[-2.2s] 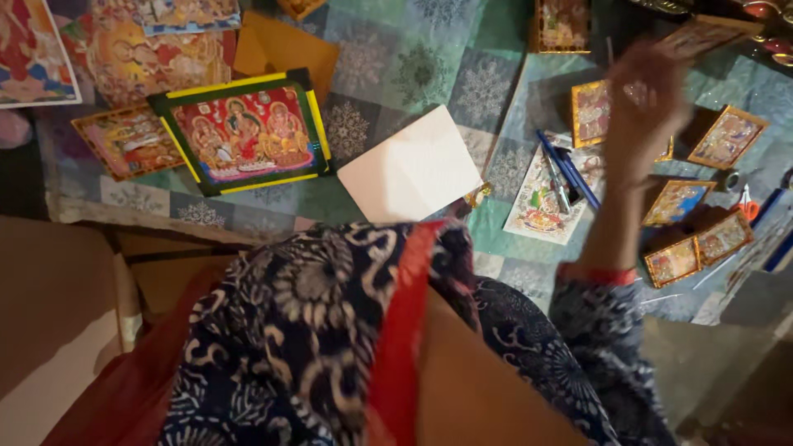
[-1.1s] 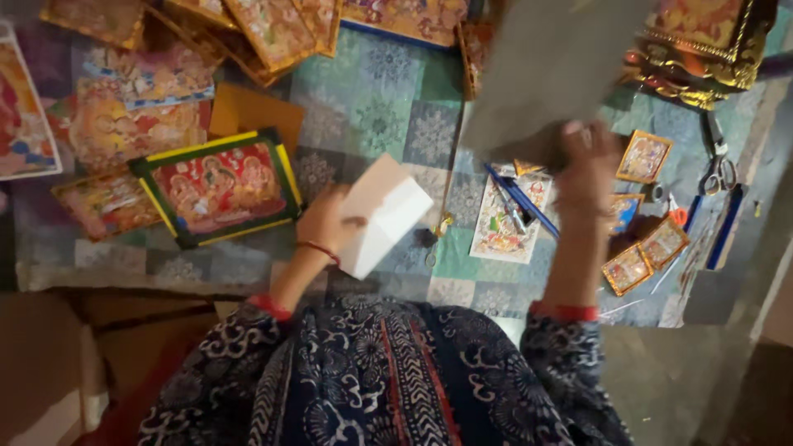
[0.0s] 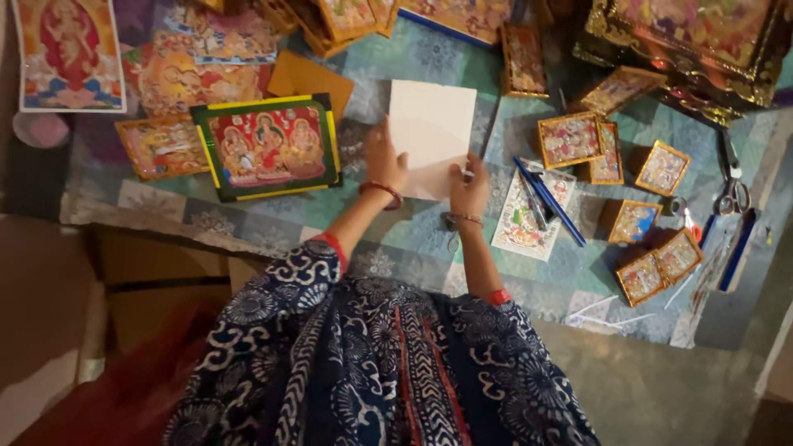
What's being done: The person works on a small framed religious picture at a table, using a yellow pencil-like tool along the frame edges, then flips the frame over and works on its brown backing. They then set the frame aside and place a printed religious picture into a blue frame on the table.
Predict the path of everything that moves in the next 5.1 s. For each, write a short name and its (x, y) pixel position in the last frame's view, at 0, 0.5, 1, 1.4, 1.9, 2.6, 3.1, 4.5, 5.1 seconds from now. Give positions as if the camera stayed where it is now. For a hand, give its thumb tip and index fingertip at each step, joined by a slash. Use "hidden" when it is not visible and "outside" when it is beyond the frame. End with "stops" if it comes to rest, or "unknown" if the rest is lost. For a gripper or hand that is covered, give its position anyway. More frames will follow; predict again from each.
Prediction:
print of seated goddess on pink lotus: (233, 37) (233, 37) (233, 37) (235, 46) (134, 83) (352, 149) (429, 147) stops
silvery print of three deities: hidden hidden hidden hidden (135, 101) (280, 163) (283, 199) (229, 153) (184, 49)
left hand: (411, 149)/(387, 102) (343, 127)/(308, 97) (227, 55)/(199, 51) (241, 51)/(241, 61) (142, 128)/(136, 129) (329, 188)/(325, 183) (335, 213)/(321, 190) (195, 172)/(183, 167) (183, 98)/(189, 80)
right hand: (451, 156)/(469, 141) (481, 171)/(500, 162) (472, 183)/(490, 166) (472, 186)/(490, 168) (440, 181)/(451, 161) (369, 170)/(377, 152) (444, 171)/(467, 151) (451, 173)/(470, 165) (450, 175)/(469, 168)

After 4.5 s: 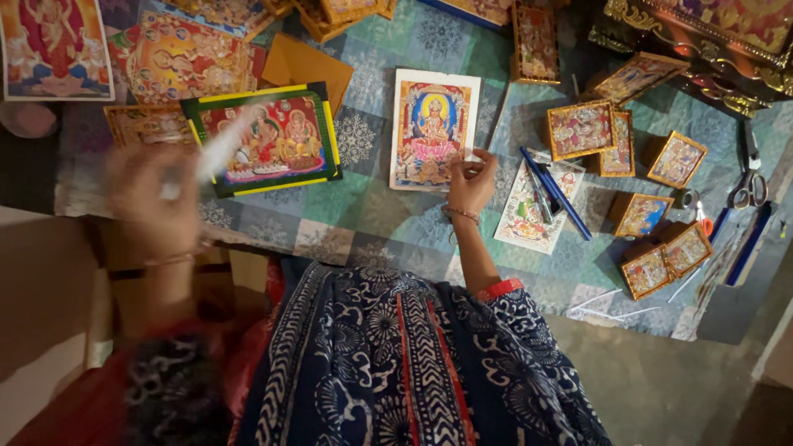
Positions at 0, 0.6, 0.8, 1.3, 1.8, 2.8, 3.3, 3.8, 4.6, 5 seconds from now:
silvery print of three deities: (223, 146) (173, 30) (164, 37) (180, 44) stops
blue-bordered clear frame: hidden hidden hidden hidden hidden hidden outside outside outside (437, 117)
left hand: (190, 161)/(178, 156) (177, 81)/(182, 61) (191, 95)/(194, 78) (303, 130)/(293, 116) (404, 168)/(392, 113) (400, 171)/(394, 119) outside outside (398, 17)/(395, 15) (399, 131)/(394, 116)
right hand: (456, 159)/(476, 150) (455, 160)/(474, 153) (455, 161)/(474, 155) (456, 157)/(477, 151) (454, 153)/(476, 139) (471, 99)/(496, 80) outside outside (487, 68)/(486, 55) (466, 157)/(466, 145)

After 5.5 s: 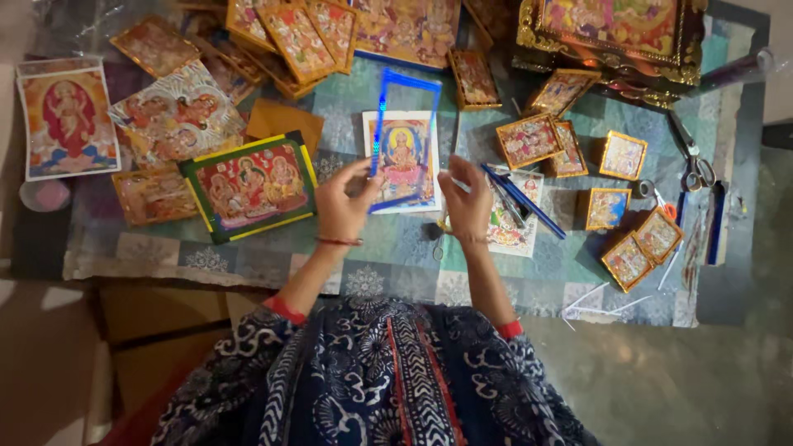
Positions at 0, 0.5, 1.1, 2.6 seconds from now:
blue-bordered clear frame: (404, 140) (419, 125) (388, 150) (409, 178)
left hand: (381, 179)/(375, 159) (423, 191)/(421, 166) (378, 156)/(381, 140) (382, 179)/(366, 147)
right hand: (438, 174)/(445, 156) (447, 160)/(447, 144) (378, 206)/(381, 179) (441, 185)/(448, 171)

